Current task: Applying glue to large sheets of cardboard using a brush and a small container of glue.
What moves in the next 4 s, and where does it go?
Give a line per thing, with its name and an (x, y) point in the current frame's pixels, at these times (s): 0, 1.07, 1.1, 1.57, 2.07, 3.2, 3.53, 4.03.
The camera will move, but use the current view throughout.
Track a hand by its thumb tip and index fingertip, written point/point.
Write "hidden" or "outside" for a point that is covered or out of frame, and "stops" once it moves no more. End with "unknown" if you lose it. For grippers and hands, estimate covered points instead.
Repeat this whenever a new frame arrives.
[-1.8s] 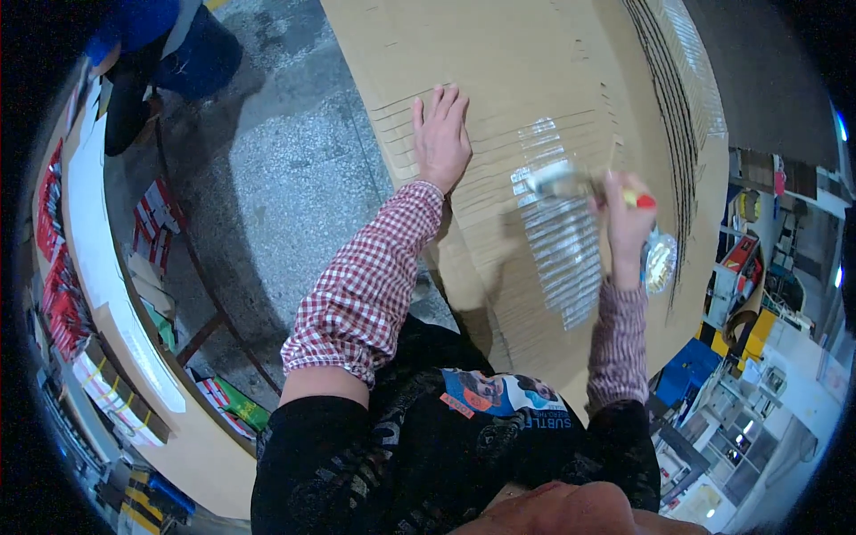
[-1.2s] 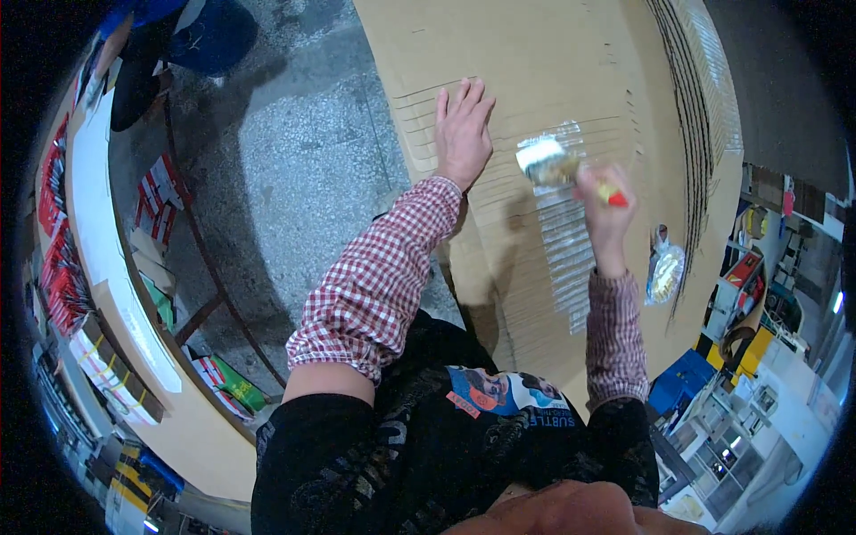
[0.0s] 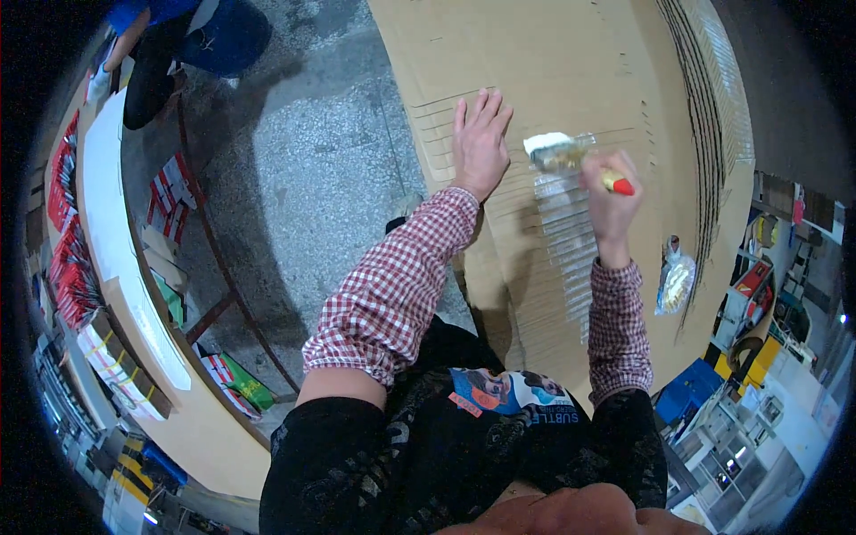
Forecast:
wooden glue brush with red-tipped handle: (580, 163) (599, 177) (606, 181) (622, 158) (648, 151) (655, 207) (639, 205) (672, 172)
left hand: (499, 131)/(509, 111) (498, 130)/(509, 111) (498, 129)/(508, 110) (493, 132)/(505, 112) (486, 132)/(501, 111) (479, 133)/(497, 109) (479, 129)/(496, 106) (482, 176)/(463, 139)
right hand: (587, 160)/(594, 166) (612, 165)/(612, 180) (616, 169)/(616, 184) (639, 147)/(634, 166) (666, 147)/(657, 162) (669, 189)/(665, 202) (653, 189)/(647, 195) (694, 174)/(684, 169)

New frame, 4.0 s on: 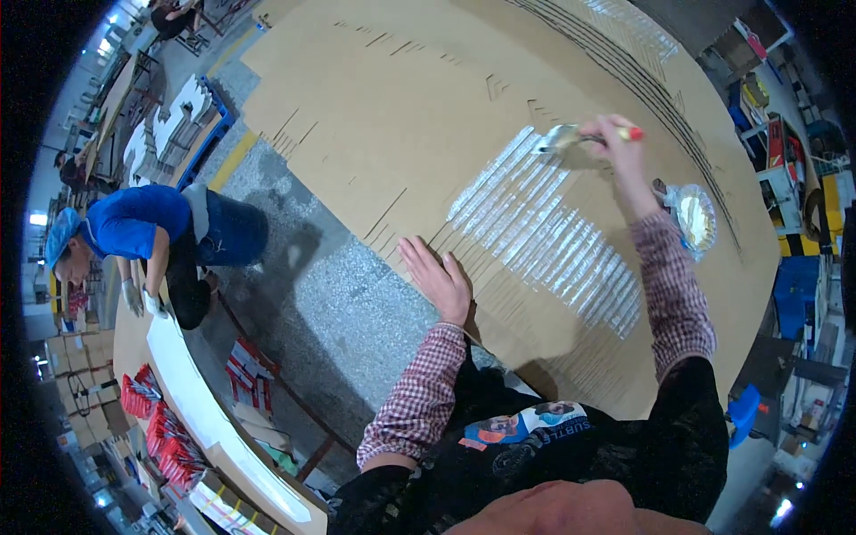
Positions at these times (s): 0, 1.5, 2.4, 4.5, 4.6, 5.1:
wooden glue brush with red-tipped handle: (584, 135) (549, 165) (561, 121) (550, 256) (542, 243) (565, 271)
left hand: (447, 254)/(415, 237) (447, 249)/(415, 232) (447, 254)/(419, 233) (486, 292)/(458, 274) stops
right hand: (600, 118)/(592, 123) (553, 151)/(552, 158) (571, 104)/(564, 112) (536, 240)/(551, 248) (532, 238)/(548, 247) (570, 271)/(580, 275)

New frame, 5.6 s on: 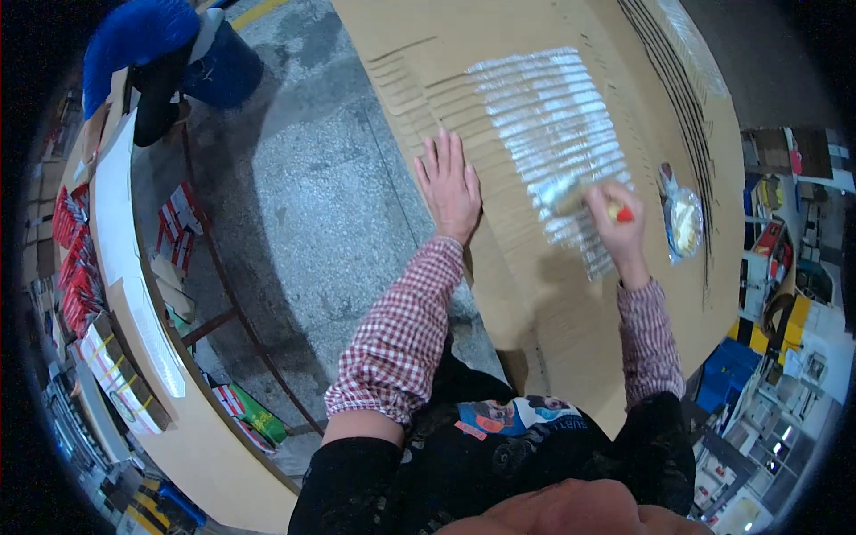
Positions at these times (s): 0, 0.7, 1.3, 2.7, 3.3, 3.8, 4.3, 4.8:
wooden glue brush with red-tipped handle: (586, 201) (555, 90) (552, 119) (685, 220) (699, 228) (718, 264) (624, 331) (646, 268)
left hand: (470, 168)/(455, 135) (456, 122)/(432, 92) (459, 124)/(437, 94) (467, 210)/(444, 181) (462, 213)/(440, 185) (478, 213)/(453, 184) (508, 237)/(483, 207) (515, 236)/(488, 209)
right hand: (589, 193)/(595, 205) (558, 61)/(560, 89) (556, 99)/(560, 123) (699, 214)/(696, 219) (719, 226)/(709, 225) (737, 271)/(727, 265) (631, 329)/(631, 337) (658, 267)/(657, 272)

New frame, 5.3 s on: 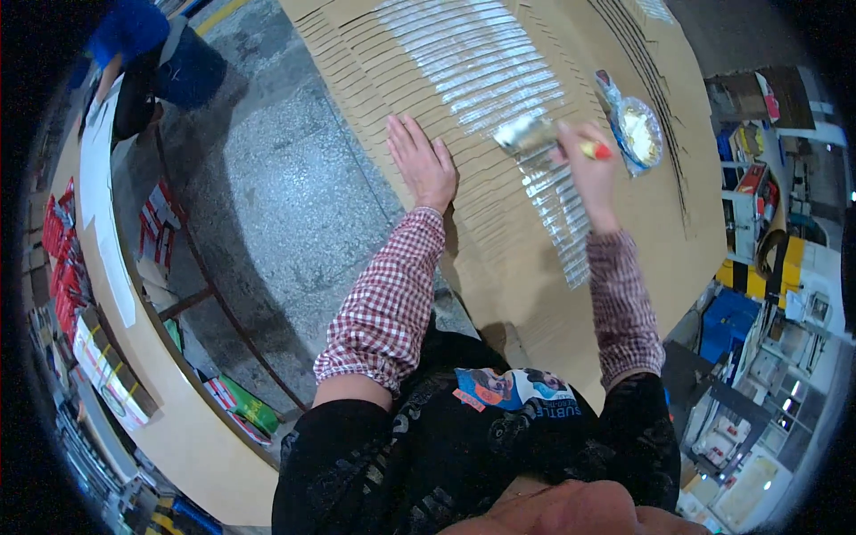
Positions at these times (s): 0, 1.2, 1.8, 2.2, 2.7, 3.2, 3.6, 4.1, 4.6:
wooden glue brush with red-tipped handle: (551, 138) (518, 129) (547, 206) (549, 212) (571, 263) (521, 104) (511, 123) (563, 87) (536, 71)
left hand: (439, 140)/(406, 116) (447, 142)/(412, 116) (437, 142)/(403, 120) (438, 138)/(404, 115) (423, 141)/(389, 119) (408, 105)/(380, 84) (406, 107)/(375, 87) stops
right hand: (559, 128)/(563, 142) (520, 123)/(530, 134) (551, 204)/(557, 211) (556, 219)/(562, 222) (572, 262)/(579, 268) (518, 94)/(526, 109) (507, 121)/(517, 130) (571, 66)/(571, 82) (540, 54)/(540, 69)

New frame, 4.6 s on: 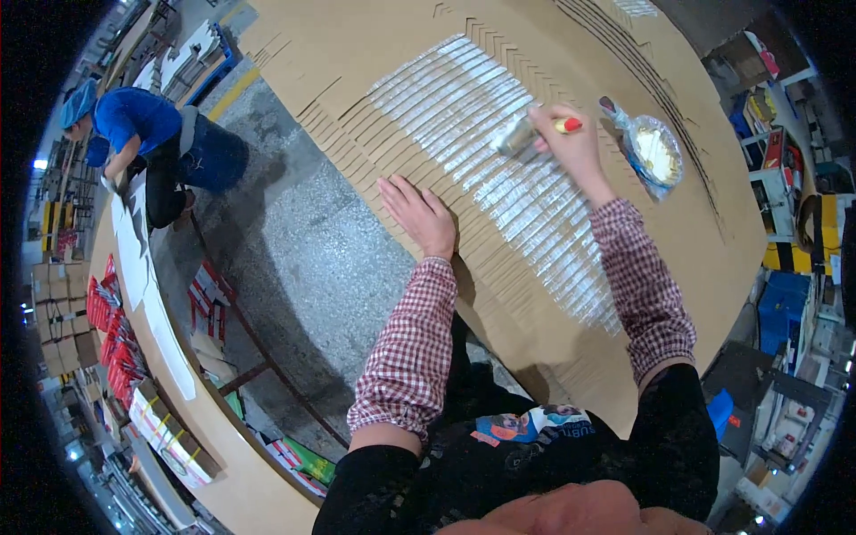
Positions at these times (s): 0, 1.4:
wooden glue brush with red-tipped handle: (538, 131) (580, 120)
right hand: (538, 113)/(542, 126) (591, 102)/(588, 116)

